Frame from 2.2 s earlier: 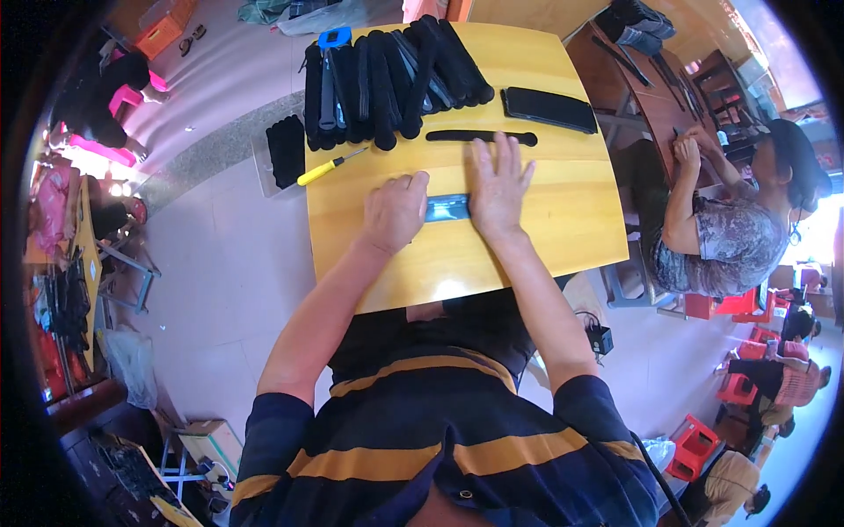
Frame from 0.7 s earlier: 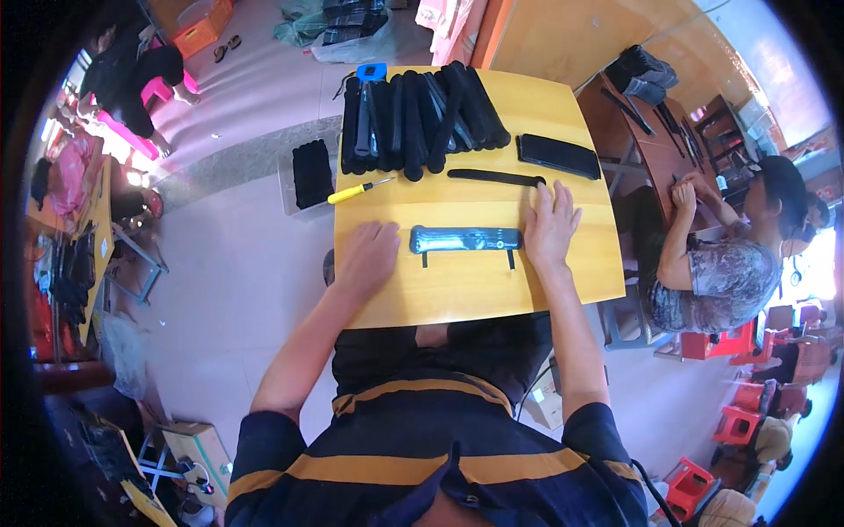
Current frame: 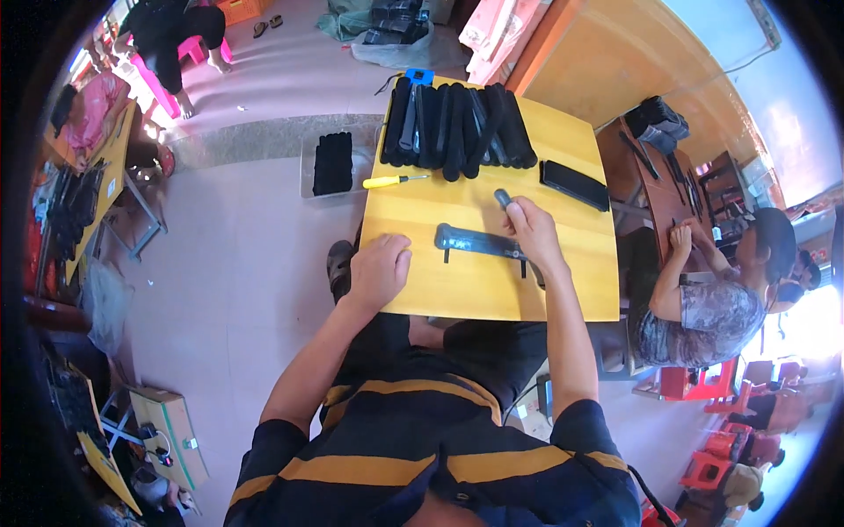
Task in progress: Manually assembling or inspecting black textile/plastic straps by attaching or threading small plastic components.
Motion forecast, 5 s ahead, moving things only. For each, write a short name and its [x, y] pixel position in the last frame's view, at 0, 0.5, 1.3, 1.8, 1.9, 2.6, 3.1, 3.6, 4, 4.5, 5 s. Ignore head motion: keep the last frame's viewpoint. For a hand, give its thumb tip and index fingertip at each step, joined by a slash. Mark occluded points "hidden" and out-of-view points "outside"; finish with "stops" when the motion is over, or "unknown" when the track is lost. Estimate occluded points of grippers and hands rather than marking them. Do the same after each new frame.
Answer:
black strap with white logo: [518, 228] [462, 274] [466, 292] [468, 280] [467, 280] [475, 285] stops
yellow-handled screwdriver: [396, 179] [396, 179] [396, 179] [396, 179] [396, 179] [406, 176] [392, 207] [427, 280] [428, 282] [428, 280] [421, 272]
left hand: [408, 253]/[407, 244] [442, 272]/[442, 261] [436, 270]/[436, 261] [438, 269]/[439, 268] [437, 268]/[437, 266] [400, 194]/[401, 173] [385, 218]/[391, 208] [413, 293]/[431, 281] [420, 295]/[437, 282] [422, 293]/[434, 282] [411, 284]/[424, 276]
right hand: [506, 207]/[504, 212] [464, 279]/[461, 269] [473, 284]/[466, 286] [462, 285]/[461, 278] [463, 282]/[462, 276] [457, 287]/[458, 278] stops

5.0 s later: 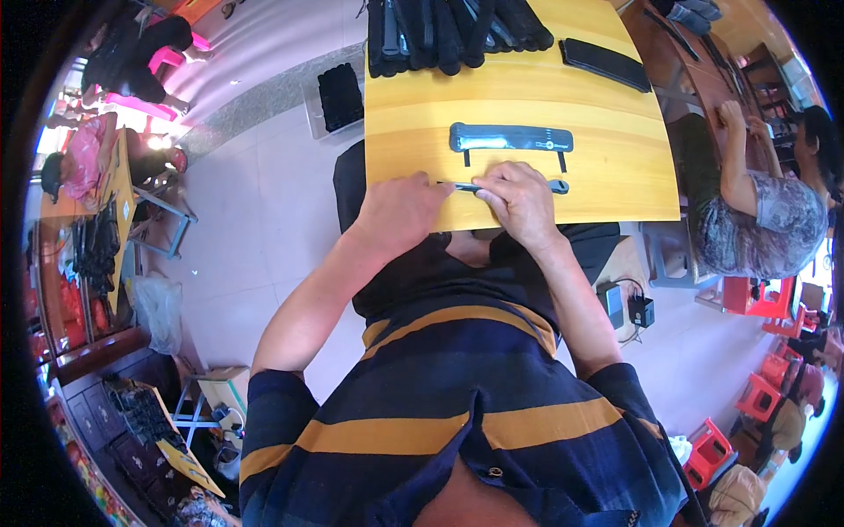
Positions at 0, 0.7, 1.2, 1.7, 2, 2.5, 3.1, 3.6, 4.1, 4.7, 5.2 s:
black strap with white logo: [504, 187] [504, 186] [503, 185] [505, 184] [506, 181] [515, 177] [480, 170] [482, 168] [484, 168] [491, 174] [531, 153]
yellow-handled screwdriver: [439, 184] [437, 185] [434, 183] [437, 183] [434, 180] [429, 173] [423, 166] [423, 166] [419, 166] hidden hidden
left hand: [431, 200]/[446, 188] [421, 197]/[427, 191] [411, 197]/[421, 189] [415, 193]/[424, 188] [419, 202]/[427, 195] [418, 183]/[430, 177] [402, 167]/[413, 166] [404, 163]/[415, 162] [402, 166]/[411, 161] [405, 181]/[423, 174] [444, 194]/[459, 168]
right hand: [481, 195]/[480, 183] [482, 193]/[481, 183] [483, 193]/[480, 183] [481, 192]/[481, 182] [483, 191]/[481, 179] [488, 184]/[488, 178] [429, 178]/[435, 178] [424, 177]/[429, 177] [424, 181]/[431, 177] [431, 187]/[436, 177] [458, 180]/[461, 186]

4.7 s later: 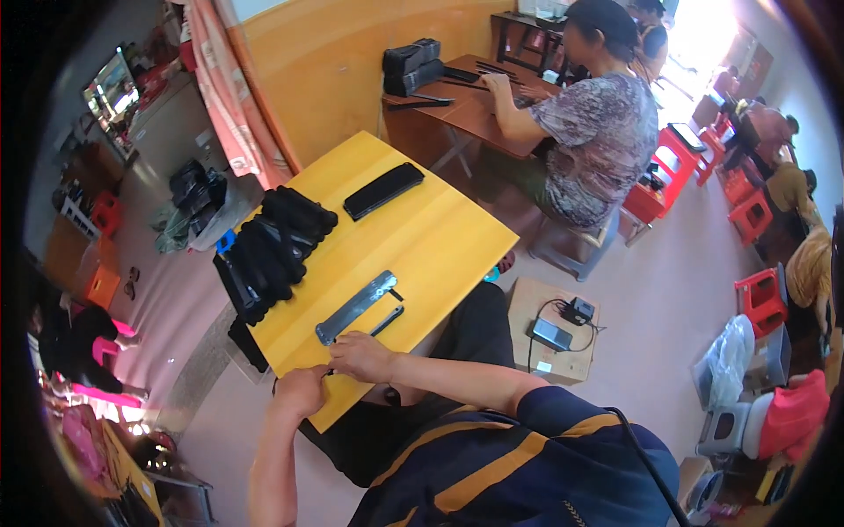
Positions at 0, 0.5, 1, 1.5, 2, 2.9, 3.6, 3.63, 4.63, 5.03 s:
black strap with white logo: [368, 339] [374, 308] [376, 297] [373, 299] [363, 305] [358, 311] [331, 317] [331, 318] [316, 320] [317, 378]
yellow-handled screwdriver: hidden hidden hidden hidden hidden [354, 376] [355, 378] [355, 378] [351, 385] [323, 402]
left hand: [317, 384]/[326, 371] [338, 379]/[335, 356] [348, 378]/[349, 351] [347, 382]/[353, 356] [359, 370]/[348, 365] [363, 374]/[358, 372] [366, 376]/[354, 375] [369, 378]/[354, 376] [361, 372]/[356, 382] [343, 403]/[331, 417]
right hand: [338, 376]/[335, 368] [343, 363]/[351, 364] [359, 354]/[356, 353] [364, 355]/[353, 354] [364, 359]/[355, 363] [371, 367]/[364, 368] [364, 366]/[360, 373] [365, 367]/[361, 374] [363, 359]/[359, 382] [382, 389]/[396, 389]

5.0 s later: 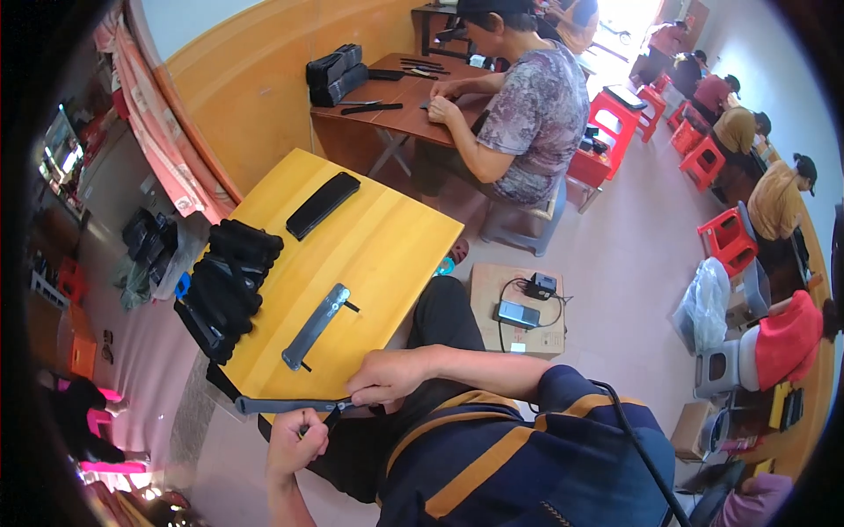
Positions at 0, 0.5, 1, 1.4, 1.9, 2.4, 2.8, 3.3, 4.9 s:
black strap with white logo: [293, 406] [305, 388] [295, 380] [345, 403] [437, 305] [390, 313] [426, 320] [439, 307] [477, 280]
thin black strap: hidden hidden hidden [319, 416] [210, 453] [333, 250] [365, 233] [390, 257] hidden
yellow-handled screwdriver: [305, 428] [338, 415] [344, 409] [296, 423] [183, 483] [287, 247] [309, 196] [361, 255] [370, 206]
left hand: [324, 425]/[316, 441] [352, 416]/[343, 406] [355, 402]/[346, 407] [312, 421]/[306, 426] [196, 477]/[201, 492] [300, 245]/[301, 236] [323, 189]/[322, 185] [381, 265]/[387, 244] [363, 212]/[360, 214]
right hand: [357, 404]/[371, 401] [360, 400]/[367, 393] [352, 390]/[353, 398] [362, 386]/[364, 392] [475, 293]/[477, 304] [420, 358]/[414, 356] [460, 348]/[459, 347] [476, 336]/[475, 334] [503, 322]/[499, 319]

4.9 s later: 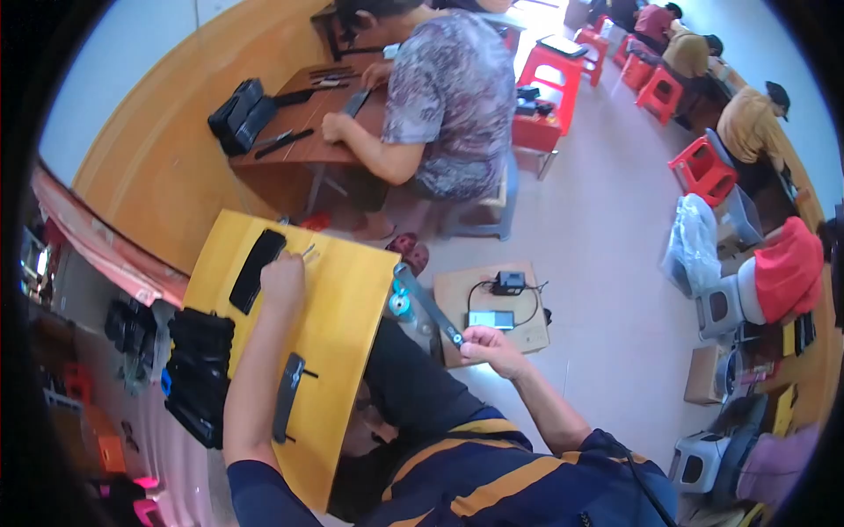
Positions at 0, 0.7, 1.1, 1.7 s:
black strap with white logo: [430, 307] [397, 306] [355, 376] [364, 370]
yellow-handled screwdriver: [302, 256] [360, 357] [341, 398] [342, 435]
left hand: [297, 265]/[295, 266] [377, 349]/[373, 340] [360, 392]/[370, 399] [347, 445]/[339, 427]
right hand: [467, 345]/[463, 342] [414, 370]/[413, 361] [381, 415]/[370, 418] [370, 398]/[363, 398]

